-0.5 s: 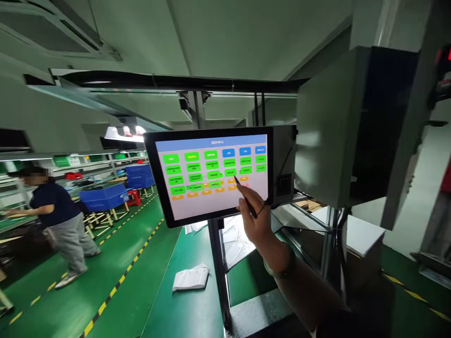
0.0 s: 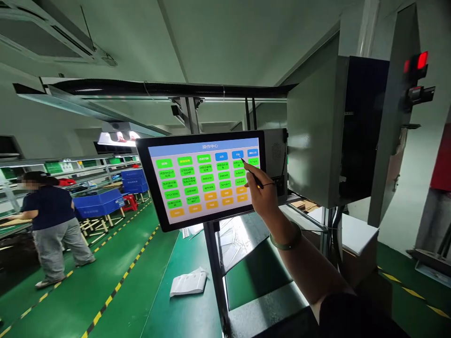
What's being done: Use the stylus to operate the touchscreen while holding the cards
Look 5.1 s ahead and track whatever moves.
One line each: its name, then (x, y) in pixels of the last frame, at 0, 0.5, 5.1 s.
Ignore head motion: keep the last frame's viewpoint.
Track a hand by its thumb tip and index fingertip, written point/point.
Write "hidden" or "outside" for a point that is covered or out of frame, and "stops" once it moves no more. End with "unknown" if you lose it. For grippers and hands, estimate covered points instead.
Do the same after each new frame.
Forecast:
black stylus: (252, 174) (250, 277) (253, 273)
stack of cards in clear plastic sleeves: hidden (197, 308) (218, 290)
right hand: (250, 175)/(244, 165) (236, 286)/(237, 294) (240, 277)/(239, 280)

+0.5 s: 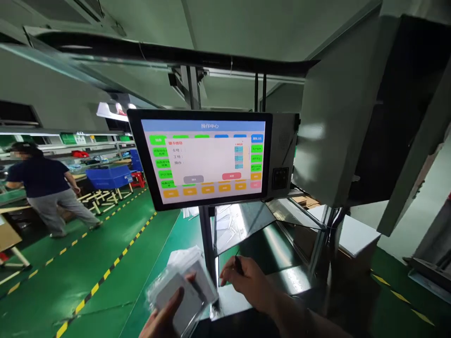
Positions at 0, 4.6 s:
stack of cards in clear plastic sleeves: (182, 287) (206, 272)
left hand: (185, 274)/(192, 265) (210, 270)/(215, 263)
right hand: (222, 273)/(223, 280) (229, 264)/(228, 265)

